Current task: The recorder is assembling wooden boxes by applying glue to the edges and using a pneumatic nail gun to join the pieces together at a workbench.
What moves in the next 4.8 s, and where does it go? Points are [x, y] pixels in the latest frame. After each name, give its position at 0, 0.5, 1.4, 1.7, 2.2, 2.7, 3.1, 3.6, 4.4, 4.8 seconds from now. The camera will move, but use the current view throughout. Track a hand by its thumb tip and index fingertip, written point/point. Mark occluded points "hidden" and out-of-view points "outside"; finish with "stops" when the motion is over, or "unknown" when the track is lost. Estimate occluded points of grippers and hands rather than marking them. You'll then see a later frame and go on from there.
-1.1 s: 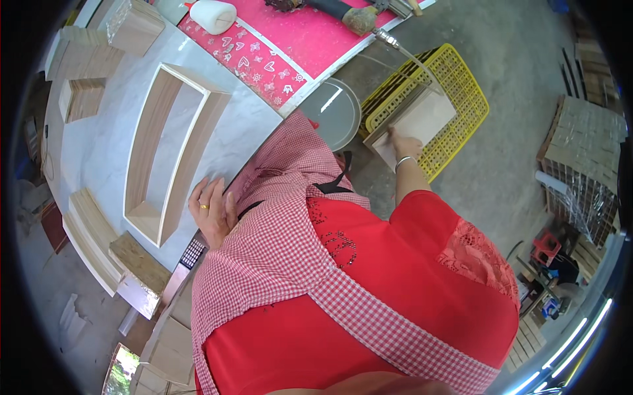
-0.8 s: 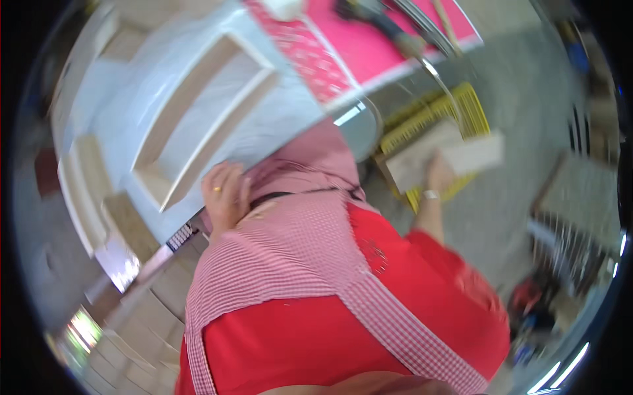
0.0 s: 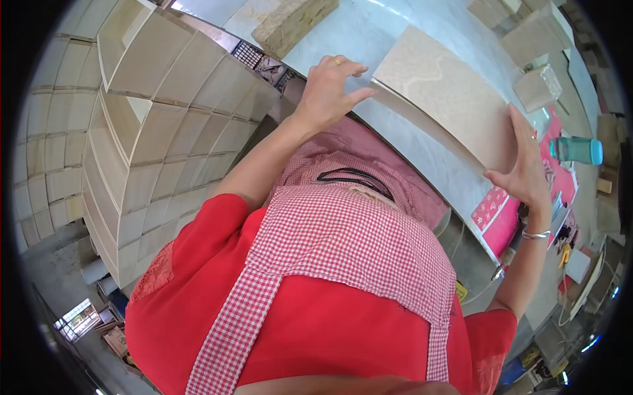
thin plywood panel: [447, 94] [445, 97] [460, 112] [461, 113] [457, 108] [451, 109] [450, 107] [468, 124] [461, 117] [456, 111]
rectangular wooden box frame: [427, 123] [427, 123] [427, 123] [427, 123] [427, 123] [442, 139] [445, 142] [439, 136] [444, 146] [441, 140]
pneumatic nail gun: [522, 232] [522, 232] [522, 232] [522, 232] [527, 219] [535, 234] [533, 227] [533, 223] [519, 205] [520, 196]
left hand: [369, 91]/[364, 68] [367, 83]/[362, 69] [357, 81]/[355, 68] [359, 84]/[355, 67] [485, 147]/[510, 112] [477, 154]/[493, 124] [477, 156]/[491, 126] [454, 146]/[482, 98] [425, 119]/[441, 77] [404, 112]/[424, 73]
right hand: [496, 172]/[511, 106] [486, 158]/[500, 101] [498, 191]/[503, 188] [496, 190]/[500, 187] [511, 231]/[530, 231] [524, 243]/[523, 248] [519, 234]/[520, 239] [518, 232]/[521, 238] [501, 217]/[507, 219] [498, 212]/[508, 209]

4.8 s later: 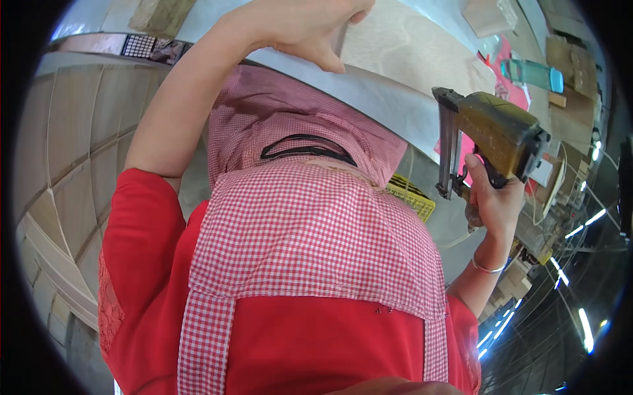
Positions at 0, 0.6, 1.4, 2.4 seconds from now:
thin plywood panel: [405, 51] [390, 35] [382, 9] [407, 33]
rectangular wooden box frame: [386, 81] [327, 40] [368, 25] [382, 46]
pneumatic nail gun: [489, 136] [439, 101] [492, 142] [494, 156]
left hand: [338, 59]/[358, 9] [343, 61]/[353, 14] [367, 146]/[380, 104] outside
right hand: [466, 155]/[476, 148] [415, 131]/[428, 122] [471, 162]/[487, 152] [481, 173]/[486, 170]

